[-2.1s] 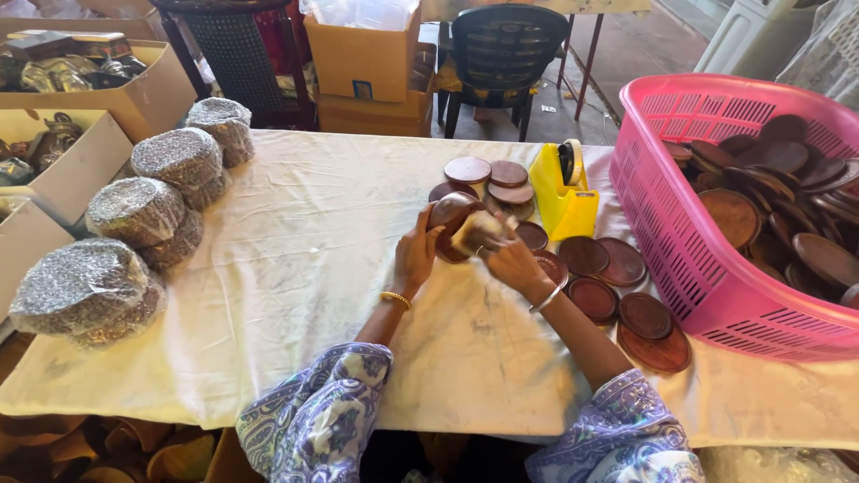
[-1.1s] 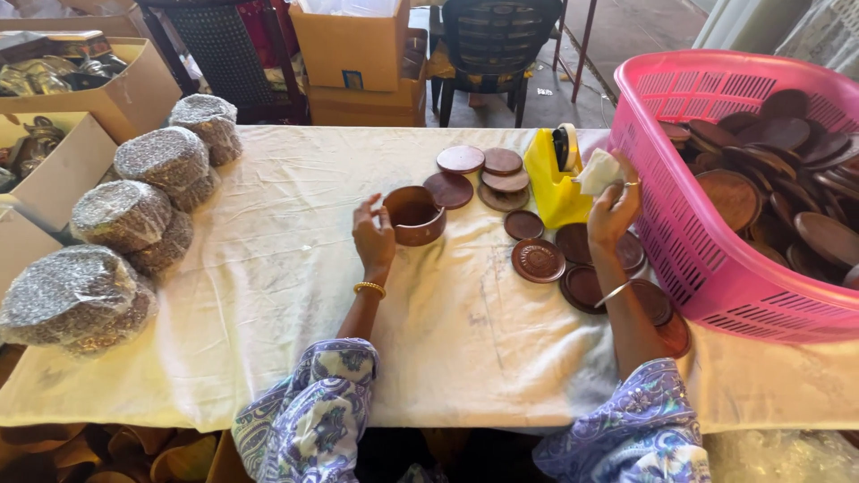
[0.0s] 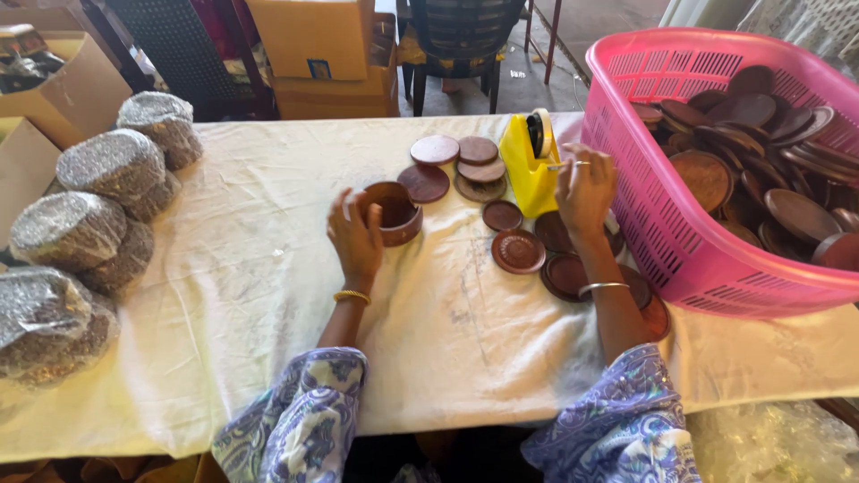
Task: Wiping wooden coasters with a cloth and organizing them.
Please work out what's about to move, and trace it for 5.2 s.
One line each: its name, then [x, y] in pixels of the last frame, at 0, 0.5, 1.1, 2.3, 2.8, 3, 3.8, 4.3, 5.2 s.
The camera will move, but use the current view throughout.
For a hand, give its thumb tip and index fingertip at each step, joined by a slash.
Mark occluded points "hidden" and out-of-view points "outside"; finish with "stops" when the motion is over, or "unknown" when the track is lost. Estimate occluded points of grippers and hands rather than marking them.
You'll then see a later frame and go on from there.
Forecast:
round wooden coaster holder: [391, 213] [404, 232] [406, 224] [396, 211] [396, 211] [396, 211] [396, 211] [401, 220] [398, 203]
reddish rimmed wooden coaster: [435, 149] [435, 149] [433, 175] [439, 180] [432, 184] [436, 188] [507, 220] [452, 174] [488, 171]
left hand: [375, 208]/[363, 194] [417, 267]/[396, 198] [422, 270]/[392, 197] unknown
right hand: [566, 161]/[564, 148] [455, 180]/[474, 146] [435, 216]/[440, 184] [418, 210]/[433, 175] [424, 211]/[439, 174] [430, 211]/[440, 182] [494, 239]/[512, 222] [465, 159]/[474, 152] [500, 175]/[514, 163]

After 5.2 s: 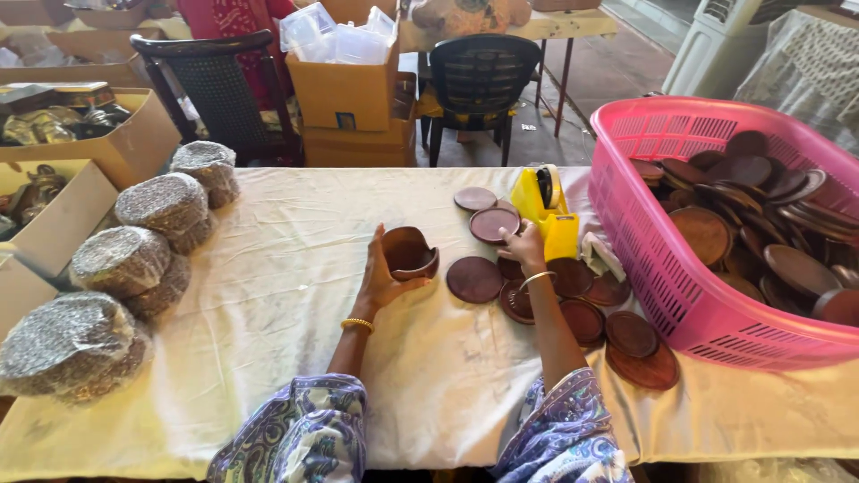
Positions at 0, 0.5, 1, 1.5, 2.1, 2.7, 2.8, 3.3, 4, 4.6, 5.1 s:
round wooden coaster holder: [408, 255] [406, 264] [408, 258] [424, 269] [426, 266] [430, 274] [429, 276] [437, 265] [430, 256] [427, 255] [422, 257]
reddish rimmed wooden coaster: [494, 224] [507, 238] stops
bunch of wooden coasters: hidden hidden hidden hidden hidden hidden hidden [719, 118] [464, 248] [462, 254] [451, 270]
left hand: [429, 284]/[377, 222] [414, 292]/[363, 231] [423, 293]/[376, 233] [437, 306]/[388, 247] [440, 305]/[393, 247] [444, 312]/[395, 254] [445, 312]/[396, 255] [453, 301]/[404, 245] [440, 258]/[402, 229] [451, 280]/[421, 242] [432, 281]/[445, 258]
right hand: [505, 227]/[518, 216] [657, 187]/[673, 167] outside [702, 213]/[706, 185] [781, 236]/[784, 227] [678, 195]/[700, 157] [686, 204]/[691, 173] [726, 121]/[742, 101] [481, 270]/[467, 251] [481, 276]/[465, 253] [478, 274]/[483, 248]

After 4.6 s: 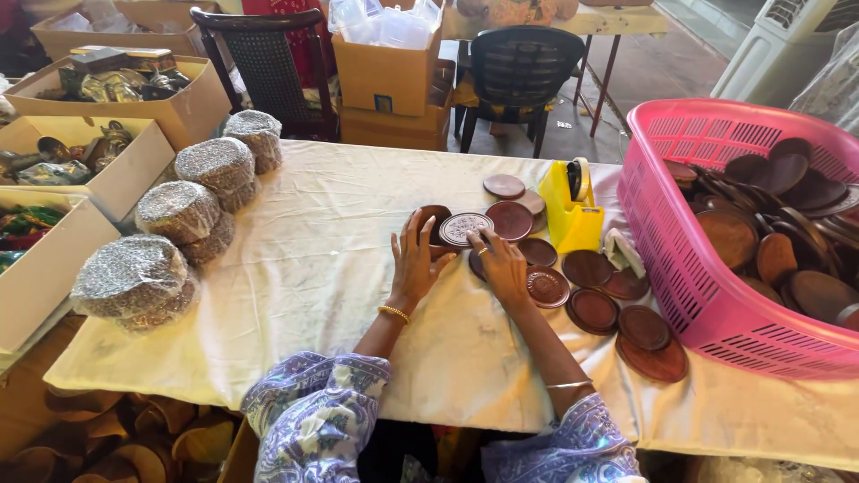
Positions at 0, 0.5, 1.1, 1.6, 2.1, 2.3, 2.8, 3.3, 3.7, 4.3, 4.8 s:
round wooden coaster holder: [434, 229] [428, 231] [428, 231] [440, 238] [440, 241] [440, 241] [440, 241] [445, 243] [451, 250] [444, 244] [443, 244]
bunch of wooden coasters: [466, 229] [453, 242] [468, 251] [487, 236] [477, 254] [476, 261] [509, 252] [479, 230] [452, 248] [444, 244] [444, 244]
left hand: [454, 255]/[430, 218] [436, 255]/[450, 234] [457, 276]/[466, 248] [442, 266]/[428, 244] [453, 265]/[459, 231] [441, 259]/[456, 240] [434, 255]/[435, 239] [450, 274]/[445, 257] [443, 254]/[433, 232] [451, 272]/[441, 253] [449, 271]/[437, 254]
right hand: [483, 254]/[470, 230] [479, 250]/[485, 226] [490, 244]/[488, 233] [510, 234]/[515, 224] [496, 238]/[490, 227] [493, 239]/[486, 230] [526, 235]/[524, 232] [498, 214]/[499, 209] [461, 235]/[476, 223] [555, 239]/[562, 224] [625, 196]/[634, 179]

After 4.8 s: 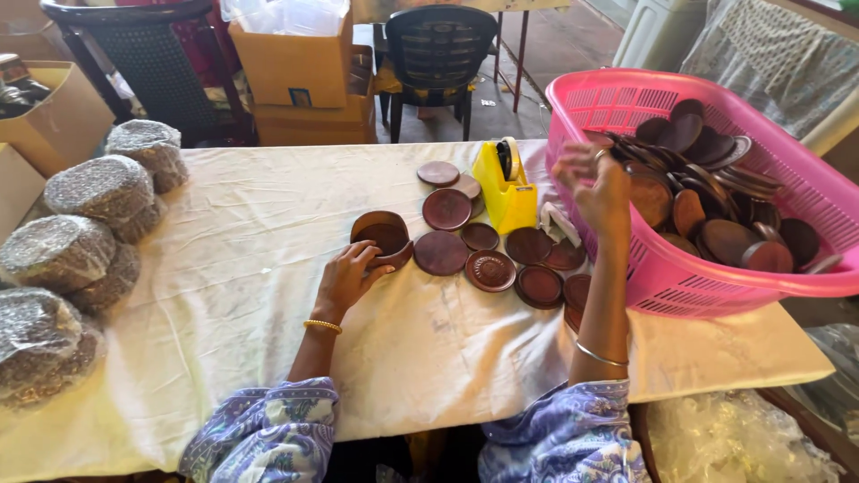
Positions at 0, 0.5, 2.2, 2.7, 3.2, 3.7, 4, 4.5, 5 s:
round wooden coaster holder: [381, 240] [379, 240] [371, 254] [371, 257] [369, 253] [370, 256] stops
small brown wooden coaster: [438, 173] [435, 173] [374, 253] stops
carved wooden coaster: hidden hidden hidden hidden hidden [704, 175] [714, 170] [721, 181] hidden
left hand: [391, 267]/[377, 251] [391, 266]/[375, 251] [393, 293]/[373, 243] [390, 292]/[371, 248] [387, 292]/[372, 249] [385, 293]/[369, 249] [385, 295]/[368, 251] stops
right hand: [553, 172]/[559, 153] [439, 193]/[446, 178] [498, 136]/[506, 123] unknown

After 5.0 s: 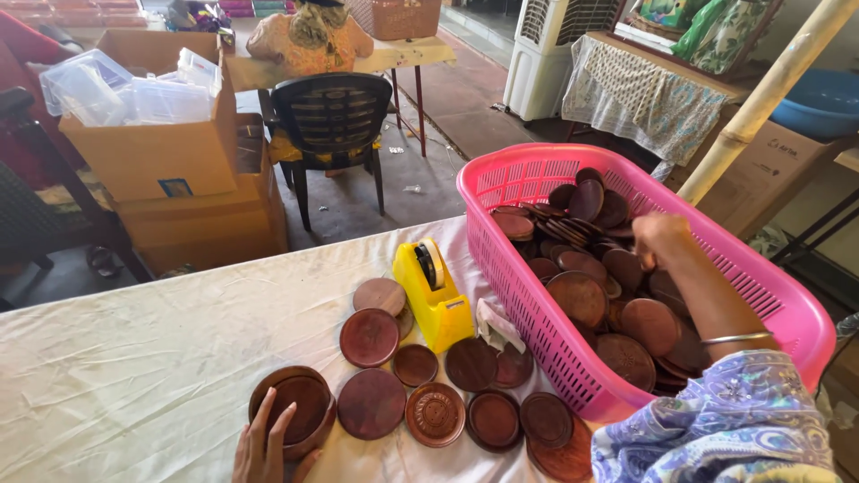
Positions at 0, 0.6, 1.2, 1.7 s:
pair of brown wooden coasters: hidden hidden [547, 191] [335, 347]
left hand: [320, 451]/[288, 406] [321, 452]/[288, 407] [320, 448]/[291, 404] [272, 437]/[226, 408]
right hand: [653, 266]/[654, 253] [582, 245]/[591, 229] [566, 195]/[565, 183] [369, 349]/[359, 335]

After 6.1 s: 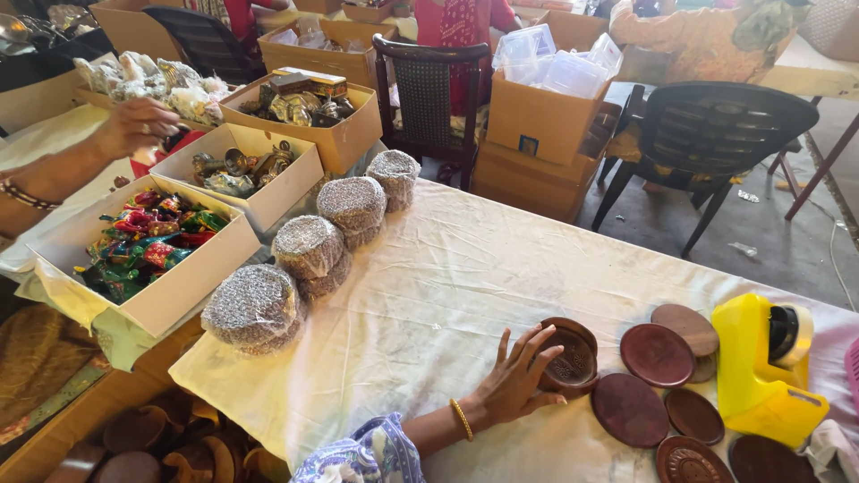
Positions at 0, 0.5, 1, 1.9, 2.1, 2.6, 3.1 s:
round wooden coaster holder: [564, 357] [563, 356] [558, 357] [546, 354] [546, 352] [546, 354] [555, 353]
left hand: [565, 405]/[557, 346] [562, 403]/[556, 346] [552, 400]/[551, 344] [540, 397]/[539, 341] [539, 395]/[539, 340] [539, 397]/[539, 342] [553, 387]/[539, 329]

